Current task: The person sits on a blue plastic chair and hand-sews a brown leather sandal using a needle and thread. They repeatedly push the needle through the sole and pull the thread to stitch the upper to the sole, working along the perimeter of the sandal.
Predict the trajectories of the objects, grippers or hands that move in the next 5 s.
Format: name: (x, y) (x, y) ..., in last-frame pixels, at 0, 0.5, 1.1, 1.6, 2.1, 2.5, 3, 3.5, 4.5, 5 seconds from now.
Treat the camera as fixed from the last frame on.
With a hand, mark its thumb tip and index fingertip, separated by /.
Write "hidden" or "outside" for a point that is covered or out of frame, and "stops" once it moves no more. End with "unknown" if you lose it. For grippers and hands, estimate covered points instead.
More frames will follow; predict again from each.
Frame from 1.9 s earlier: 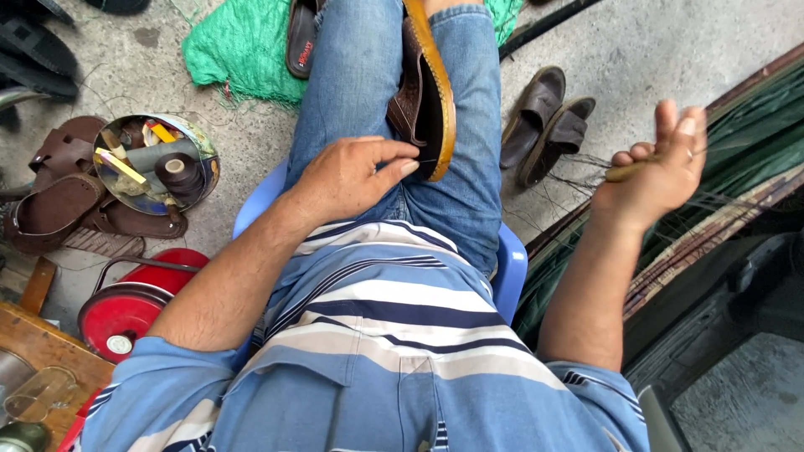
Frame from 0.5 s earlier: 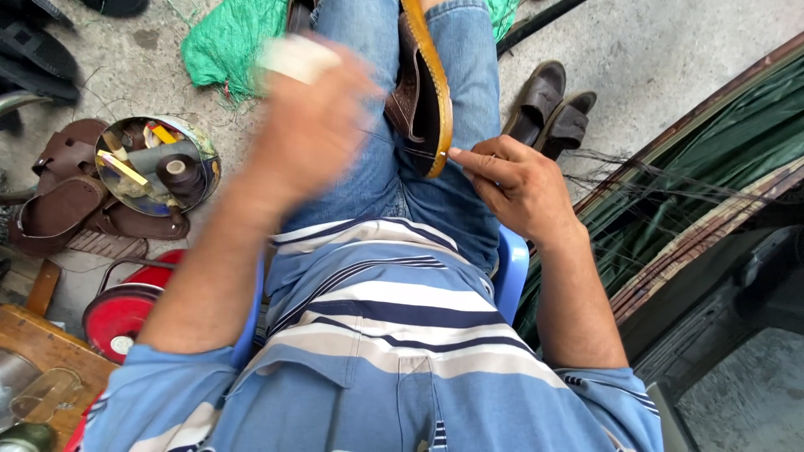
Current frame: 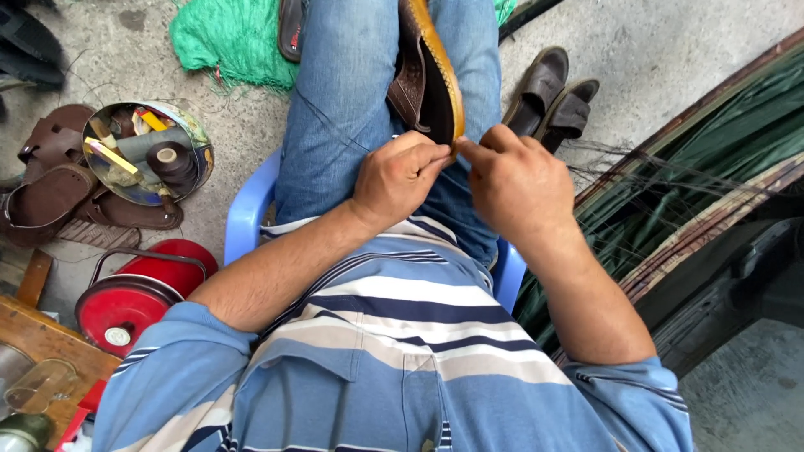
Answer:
sewing awl with brass handle: (464, 151) (459, 145) (460, 142) (507, 152) (457, 164) (470, 161) (486, 158) (480, 133) (459, 143) (451, 137)
dark sewing thread: (337, 128) (420, 157) (445, 150) (467, 143) (422, 155) (424, 145) (439, 148) (419, 137) (338, 124) (323, 119)
left hand: (446, 159)/(452, 151) (433, 155)/(437, 151) (436, 145)/(472, 114) (431, 159)/(455, 115) (420, 143)/(425, 111) (397, 160)/(411, 156) (422, 143)/(432, 137) (278, 63)/(280, 65) (444, 158)/(449, 146) (440, 153)/(444, 142)
right hand: (479, 165)/(459, 145) (475, 162)/(460, 145) (479, 174)/(461, 147) (478, 148)/(477, 147) (431, 155)/(432, 139) (527, 119)/(546, 94) (458, 151)/(453, 146) (490, 157)/(470, 125) (477, 161)/(454, 140) (464, 149)/(453, 140)

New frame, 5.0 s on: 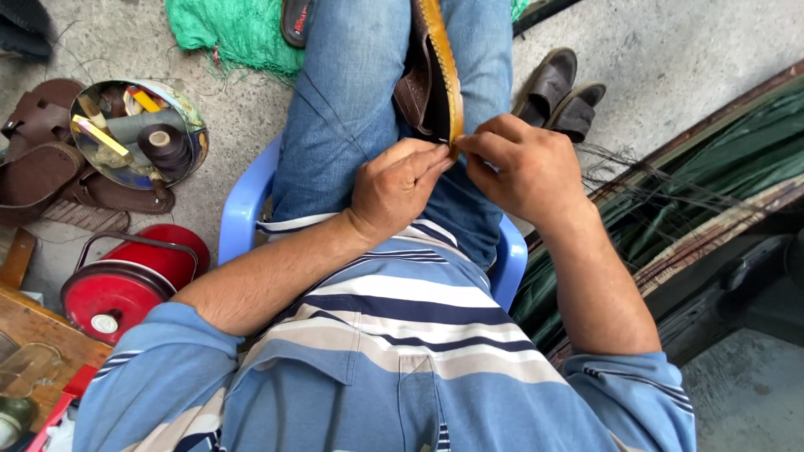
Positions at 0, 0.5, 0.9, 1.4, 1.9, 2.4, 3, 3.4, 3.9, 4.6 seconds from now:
brown leather sandal with yellow sole: (432, 73) (447, 86) (445, 89) (437, 88) (441, 78) (433, 82) (440, 94) (438, 92) (431, 94) (434, 84)
sewing awl with brass handle: (461, 146) (463, 157) (464, 166) (500, 174) (520, 188) (501, 184) (482, 181) (491, 179) (467, 166) (461, 161)
dark sewing thread: (329, 119) (377, 134) (415, 146) (462, 161) hidden hidden hidden (446, 168) (414, 155) (340, 124)
left hand: (448, 162)/(453, 150) (437, 185)/(444, 182) (440, 171)/(477, 142) (430, 180)/(456, 140) (457, 174)/(464, 164) (417, 185)/(421, 131) (400, 192)/(418, 204) (425, 167)/(439, 148) (229, 50)/(231, 48) (438, 175)/(445, 165)
right hand: (473, 158)/(462, 149) (475, 190)/(461, 169) (477, 195)/(464, 170) (469, 176)/(471, 167) (463, 191)/(482, 173) (435, 188)/(426, 176) (451, 168)/(451, 161) (459, 173)/(460, 169) (484, 186)/(467, 157) (481, 186)/(462, 163)

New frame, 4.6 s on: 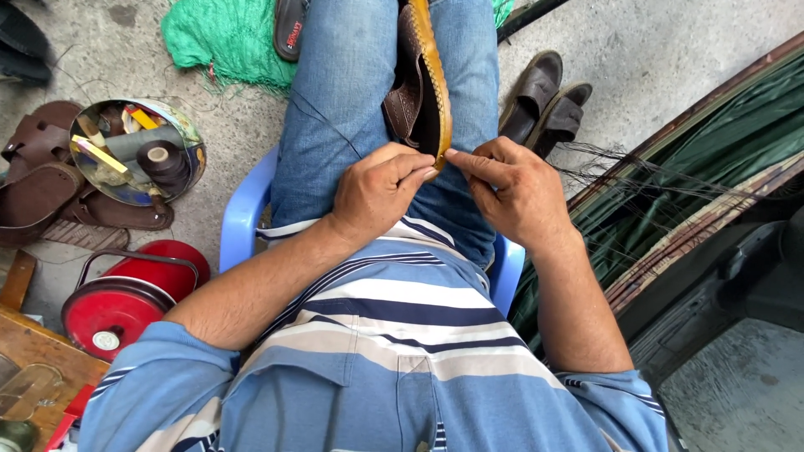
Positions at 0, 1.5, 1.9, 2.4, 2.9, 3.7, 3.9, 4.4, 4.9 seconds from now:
sewing awl with brass handle: (451, 156) (480, 161) (504, 165) (491, 161) (480, 157) (493, 137) (455, 149) stops
dark sewing thread: (332, 126) hidden (462, 153) (419, 153) (416, 149) (411, 144) (406, 144) (329, 127) (326, 126)
left hand: (430, 170)/(436, 161) (433, 149)/(464, 136) (421, 166)/(449, 125) (403, 136)/(412, 131) (370, 185)/(389, 196) (291, 105)/(309, 88) (203, 45)/(182, 25) (431, 171)/(427, 157) (434, 166)/(439, 156)
right hand: (472, 179)/(452, 158) (504, 189)/(482, 158) (479, 166)/(478, 164) (558, 111)/(554, 117) (451, 158)/(449, 150) (502, 156)/(481, 126) (472, 163)/(452, 143) (470, 171)/(448, 153) (468, 169)/(453, 152)

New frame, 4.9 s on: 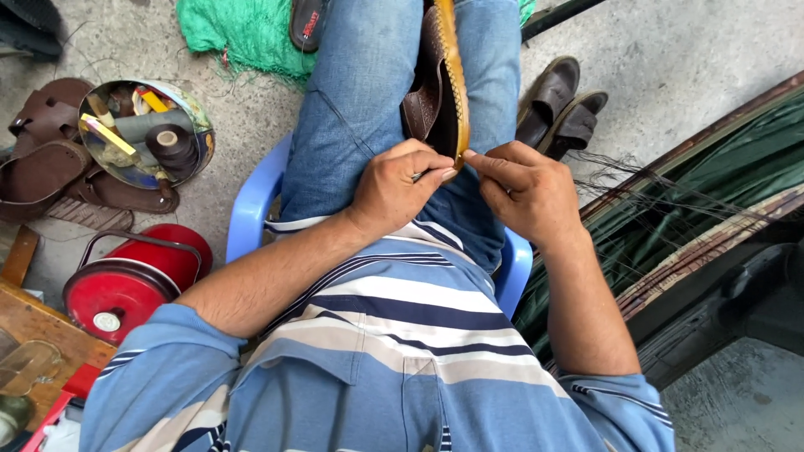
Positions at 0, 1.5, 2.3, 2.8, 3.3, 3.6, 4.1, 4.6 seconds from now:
sewing awl with brass handle: (467, 157) (515, 188) (493, 187) (480, 186) (491, 188) (504, 193) (465, 174) (464, 168)
dark sewing thread: (342, 123) (467, 172) (430, 177) (438, 175) (444, 172) (442, 173) (437, 173) (341, 132)
left hand: (450, 170)/(455, 160) (430, 183)/(459, 144) (421, 177)/(433, 137) (415, 193)/(423, 193) (424, 176)/(435, 157) (428, 175)/(437, 166) (430, 182)/(439, 161) (446, 177)/(453, 170)
right hand: (484, 176)/(470, 157) (482, 182)/(483, 173) (445, 183)/(441, 170) (460, 179)/(461, 159) (458, 185)/(460, 182) (474, 189)/(470, 179) (474, 192)/(465, 177) (480, 192)/(461, 166)

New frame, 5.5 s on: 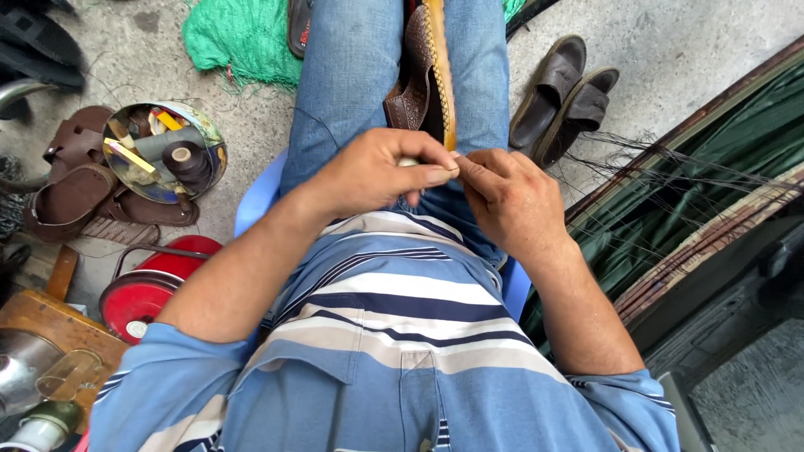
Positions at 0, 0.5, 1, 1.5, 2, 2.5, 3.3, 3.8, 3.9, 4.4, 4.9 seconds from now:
brown leather sandal with yellow sole: (425, 80) (422, 84) (420, 89) (418, 86) (412, 91) (414, 86) (419, 85) (420, 90) (416, 86) (419, 85) (423, 82)
sewing awl with brass handle: (489, 156) (512, 153) (481, 176) (496, 159) (481, 171) (489, 181) (447, 158) (450, 156) (450, 159) (447, 149) (450, 157)
dark sewing thread: (327, 131) (483, 154) (424, 162) hidden hidden hidden (325, 126) (329, 130) (328, 135) (416, 160) (434, 158)
left hand: (438, 165)/(451, 159) (435, 152)/(464, 134) (408, 182)/(425, 127) (414, 159)/(425, 132) (393, 193)/(412, 200) (424, 179)/(431, 144) (431, 175)/(432, 159) (434, 168)/(439, 161) (432, 169)/(435, 161) (399, 166)/(400, 167) (424, 159)/(441, 127)
right hand: (469, 179)/(453, 161) (527, 187)/(509, 152) (465, 169)/(464, 173) (474, 149)/(469, 144) (451, 163)/(450, 154) (455, 176)/(453, 173) (472, 178)/(452, 159) (467, 181)/(449, 157) (466, 180)/(448, 160) (460, 176)/(447, 158) (459, 176)/(451, 156)

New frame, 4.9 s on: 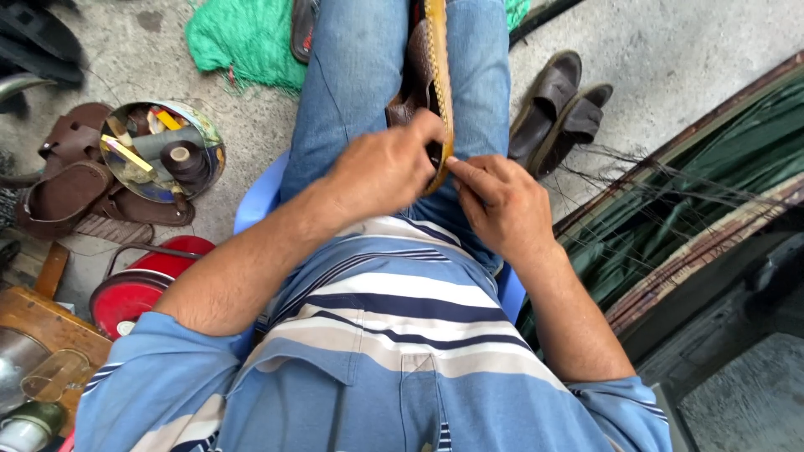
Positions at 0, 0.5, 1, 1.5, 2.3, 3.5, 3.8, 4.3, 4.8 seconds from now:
sewing awl with brass handle: (450, 162) (496, 177) (485, 176) (475, 175) (480, 150) (449, 152) (451, 149) (447, 151) (508, 166)
dark sewing thread: (434, 163) (452, 161) (424, 168) hidden hidden hidden (420, 163) (439, 157) (458, 151)
left hand: (424, 163)/(442, 132) (419, 157)/(449, 133) (417, 166)/(423, 129) (401, 182)/(413, 183) (336, 118)/(344, 110) (433, 165)/(439, 158) (399, 171)/(393, 169) (419, 152)/(443, 119) (420, 158)/(449, 131)
right hand: (459, 181)/(450, 162) (461, 170)/(463, 165) (430, 172)/(429, 161) (450, 166)/(452, 147) (475, 178)/(465, 133) (463, 169)/(450, 156) (465, 172)/(454, 157) (458, 172)/(450, 154) (469, 169)/(470, 157)

